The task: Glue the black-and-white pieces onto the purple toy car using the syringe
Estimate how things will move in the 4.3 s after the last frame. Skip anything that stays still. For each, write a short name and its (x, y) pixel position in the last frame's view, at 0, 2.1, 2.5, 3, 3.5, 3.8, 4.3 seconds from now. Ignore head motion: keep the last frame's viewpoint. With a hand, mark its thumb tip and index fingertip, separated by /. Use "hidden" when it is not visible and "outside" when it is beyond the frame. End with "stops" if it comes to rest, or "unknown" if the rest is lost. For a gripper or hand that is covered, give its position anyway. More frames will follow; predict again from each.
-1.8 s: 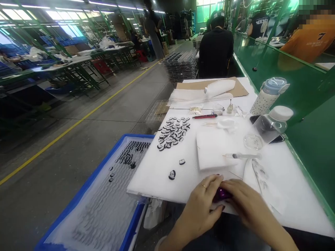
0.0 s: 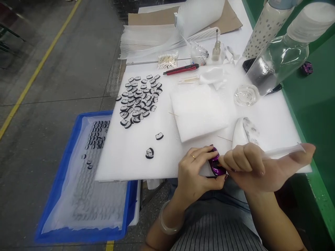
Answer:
purple toy car: (216, 163) (218, 164) (213, 155) stops
clear plastic syringe: (272, 153) (233, 110) (230, 117) stops
crumpled white wiping cloth: (247, 132) hidden (244, 138) (255, 145) (272, 155) (223, 158) (222, 162)
small black-and-white piece: (159, 136) (159, 136) (159, 136) (173, 145) (196, 161) (199, 164) (204, 168)
left hand: (223, 172)/(218, 154) (225, 175)/(220, 158) (216, 174)/(218, 158) (161, 135)/(159, 132) (192, 165)/(200, 158) (195, 165)/(203, 158) (203, 170)/(208, 162)
right hand: (309, 145)/(260, 171) (256, 97)/(215, 118) (244, 122)/(248, 127) unknown

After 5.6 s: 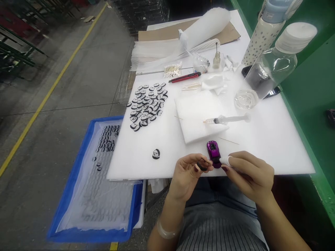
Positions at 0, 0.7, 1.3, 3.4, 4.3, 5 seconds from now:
crumpled white wiping cloth: (230, 162) (213, 170) (215, 169) (288, 102) (254, 153) (226, 165)
clear plastic bottle with white cap: (272, 68) (272, 68) (272, 68) outside (274, 81) (274, 81)
small black-and-white piece: (203, 165) (202, 165) (203, 167) (213, 167) (206, 164) (212, 165)
left hand: (201, 166)/(205, 160) (203, 167)/(206, 161) (203, 168)/(206, 161) (208, 168)/(210, 161) (204, 165)/(209, 159) (210, 166)/(211, 160)
right hand: (226, 163)/(226, 166) (216, 175)/(214, 181) (220, 174)/(216, 176) (324, 76)/(309, 88) (234, 158)/(232, 158) (225, 168)/(222, 169)

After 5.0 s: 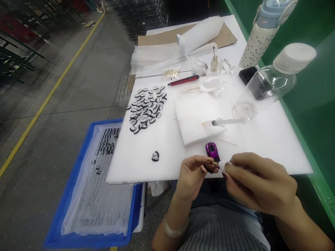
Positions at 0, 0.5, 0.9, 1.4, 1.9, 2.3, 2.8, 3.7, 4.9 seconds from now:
purple toy car: hidden hidden hidden hidden hidden hidden hidden outside (222, 163)
clear plastic syringe: (226, 122) (226, 122) (226, 122) (226, 122) (226, 122) (226, 122) (226, 122) (226, 122) (272, 140)
crumpled white wiping cloth: (225, 166) (238, 157) (229, 159) (228, 162) (220, 160) (275, 146) (282, 137) stops
small black-and-white piece: (209, 166) (207, 168) (216, 160) (214, 160) hidden hidden hidden hidden hidden
left hand: (208, 168)/(209, 161) (211, 172)/(209, 161) (215, 163)/(216, 156) (210, 160)/(213, 153) (212, 165)/(216, 147) (218, 165)/(213, 149) (207, 154)/(209, 148) (217, 207)/(221, 203) (231, 181)/(224, 153)
right hand: (222, 169)/(220, 170) (240, 161)/(239, 162) (223, 157)/(223, 156) (222, 158)/(221, 158) (222, 163)/(218, 160) (257, 145)/(265, 139) (212, 159)/(216, 148) outside (252, 143)/(245, 134)

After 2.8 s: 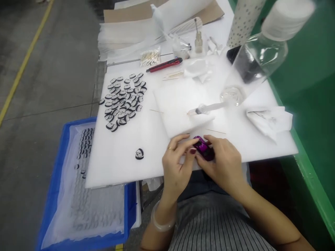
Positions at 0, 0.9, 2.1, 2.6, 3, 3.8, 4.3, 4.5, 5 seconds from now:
purple toy car: hidden outside (212, 157) stops
clear plastic syringe: (209, 108) (209, 108) (262, 124) (264, 144) (264, 144) (271, 165) (267, 173) (264, 173) (206, 97)
left hand: (194, 146)/(197, 140) (207, 199)/(212, 194) (222, 170)/(213, 143) (219, 163)/(213, 143) (219, 162)/(213, 144) (220, 161)/(213, 144) (223, 161)/(213, 144) (224, 161)/(213, 144) (223, 164)/(213, 146)
right hand: (201, 150)/(204, 139) (334, 181)/outside (241, 130)/(234, 120) (327, 132)/(259, 162) (332, 135)/(256, 161) (303, 171)/(258, 174) (293, 178)/(254, 181) (282, 187)/(258, 187) (218, 110)/(211, 109)

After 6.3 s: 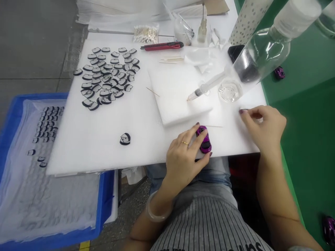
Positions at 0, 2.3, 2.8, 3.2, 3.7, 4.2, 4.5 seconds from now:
crumpled white wiping cloth: (258, 119) (274, 134) (209, 141) (205, 148) (225, 132) (221, 141) (220, 141)
small black-and-white piece: (125, 139) hidden (193, 146) (194, 147) (200, 148) (208, 144) (206, 143)
left hand: (208, 149)/(207, 132) (152, 143)/(152, 130) (190, 145)/(198, 139) (192, 146)/(197, 140) (203, 152)/(201, 141) (208, 147)/(209, 140) (201, 143)/(206, 136)
right hand: (240, 115)/(243, 118) (276, 119)/(283, 124) (209, 144)/(206, 142) (206, 151)/(202, 151) (227, 135)/(224, 134) (216, 141)/(213, 141) (215, 141)/(212, 142)

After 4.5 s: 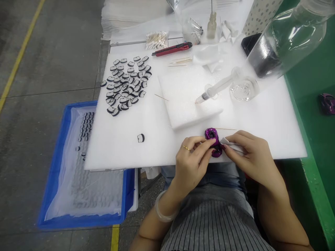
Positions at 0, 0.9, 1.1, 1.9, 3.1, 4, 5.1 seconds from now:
purple toy car: (213, 142) (213, 141) (214, 141) (212, 144) (224, 142) outside outside
purple toy car: (327, 103) (327, 103) (327, 103) (327, 103) (327, 103) (286, 130) (219, 151)
crumpled white wiping cloth: (231, 145) (229, 145) (229, 145) (241, 145) (276, 114) stops
left hand: (211, 147)/(216, 140) (212, 147)/(216, 139) (210, 147)/(216, 138) (212, 148)/(214, 135) (199, 144)/(203, 135) (211, 151)/(211, 135) (222, 160)/(222, 141)
right hand: (226, 145)/(223, 146) (222, 147)/(223, 146) (222, 146)/(226, 149) (235, 142)/(233, 144) (226, 144)/(230, 132) (282, 142)/(292, 126) unknown

